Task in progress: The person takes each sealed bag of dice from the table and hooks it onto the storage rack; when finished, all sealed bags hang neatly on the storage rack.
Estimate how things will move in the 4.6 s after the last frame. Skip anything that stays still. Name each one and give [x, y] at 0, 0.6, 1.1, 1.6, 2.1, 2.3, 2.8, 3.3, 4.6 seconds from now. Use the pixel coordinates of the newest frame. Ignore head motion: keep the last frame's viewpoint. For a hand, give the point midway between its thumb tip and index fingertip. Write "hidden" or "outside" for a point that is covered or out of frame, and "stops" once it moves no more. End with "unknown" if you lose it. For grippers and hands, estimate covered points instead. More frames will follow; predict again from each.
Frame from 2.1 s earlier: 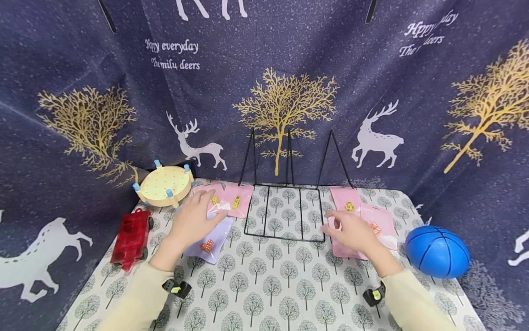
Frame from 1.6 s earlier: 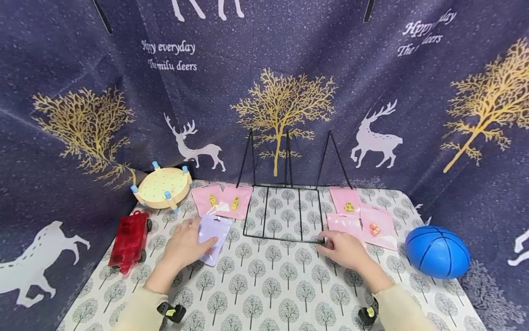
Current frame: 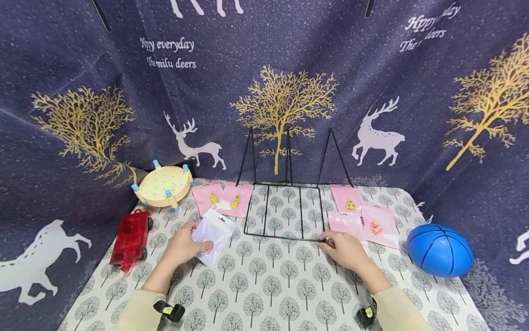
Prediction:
lavender sealed bag with orange dice: [213, 237] [213, 236] [216, 232] [222, 227] [229, 220] [230, 216] [233, 207] [235, 203] [243, 182]
left hand: [203, 236] [203, 235] [209, 232] [218, 229] [224, 225] [225, 222] [227, 213] [230, 210] [239, 188]

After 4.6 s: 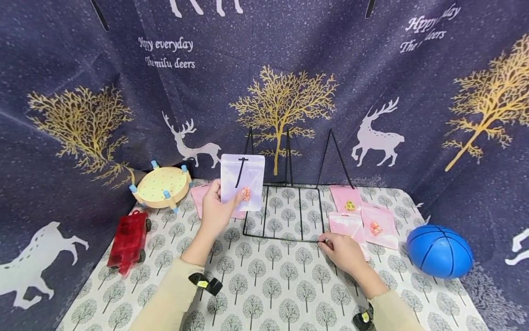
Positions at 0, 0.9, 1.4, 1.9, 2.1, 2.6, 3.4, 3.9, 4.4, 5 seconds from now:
lavender sealed bag with orange dice: [242, 183] [249, 157] [249, 154] stops
pink sealed bag with yellow dice: [236, 214] [236, 214] [236, 214] [236, 214] [236, 214] [236, 214] [236, 214] [236, 201] stops
left hand: [238, 189] [245, 163] [245, 159] [243, 162] [241, 166] [230, 182] [221, 195] [229, 199] stops

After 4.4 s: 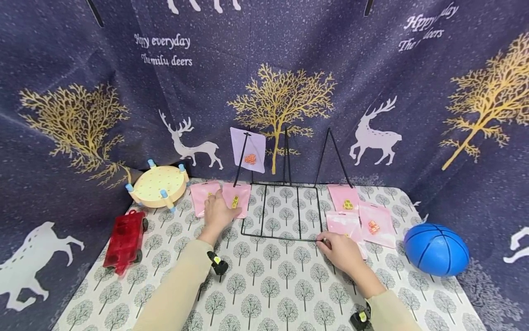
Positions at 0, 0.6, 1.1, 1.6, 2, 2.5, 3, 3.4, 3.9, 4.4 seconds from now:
pink sealed bag with yellow dice: [236, 200] [236, 201] [240, 206] [239, 209] [238, 211] [235, 211] [234, 213] [233, 214] [235, 214] [240, 219]
left hand: [229, 200] [226, 200] [229, 207] [226, 208] [225, 209] [223, 209] [219, 215] [219, 216] [220, 219] [222, 223]

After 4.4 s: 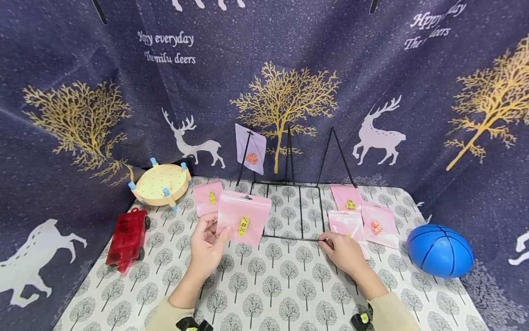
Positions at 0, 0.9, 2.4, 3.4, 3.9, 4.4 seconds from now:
pink sealed bag with yellow dice: [243, 218] [237, 205] [250, 166] [250, 153] stops
left hand: [225, 222] [220, 213] [235, 172] [237, 162] [236, 168] [223, 182]

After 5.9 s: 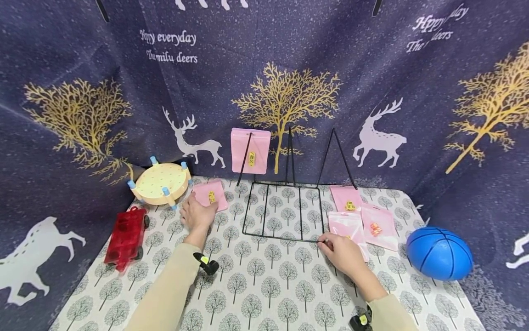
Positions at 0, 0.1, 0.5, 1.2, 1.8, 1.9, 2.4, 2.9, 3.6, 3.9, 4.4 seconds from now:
pink sealed bag with yellow dice: [210, 197] [210, 197] [210, 196] [213, 197] [213, 199] [214, 199] [216, 199] [219, 202] [234, 209] [246, 214] [267, 214]
left hand: [202, 198] [202, 198] [202, 199] [202, 197] [202, 199] [203, 200] [203, 200] [209, 202] [224, 211] [233, 211] [255, 215]

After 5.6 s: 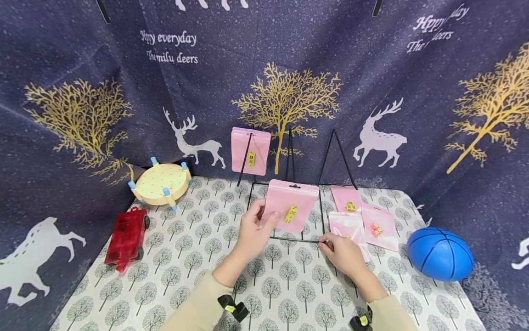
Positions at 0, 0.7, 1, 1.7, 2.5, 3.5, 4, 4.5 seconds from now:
pink sealed bag with yellow dice: [289, 206] [291, 200] [291, 195] [290, 177] [288, 160] [287, 155] stops
left hand: [276, 210] [278, 203] [278, 198] [278, 180] [278, 163] [277, 162] [275, 172] [273, 185]

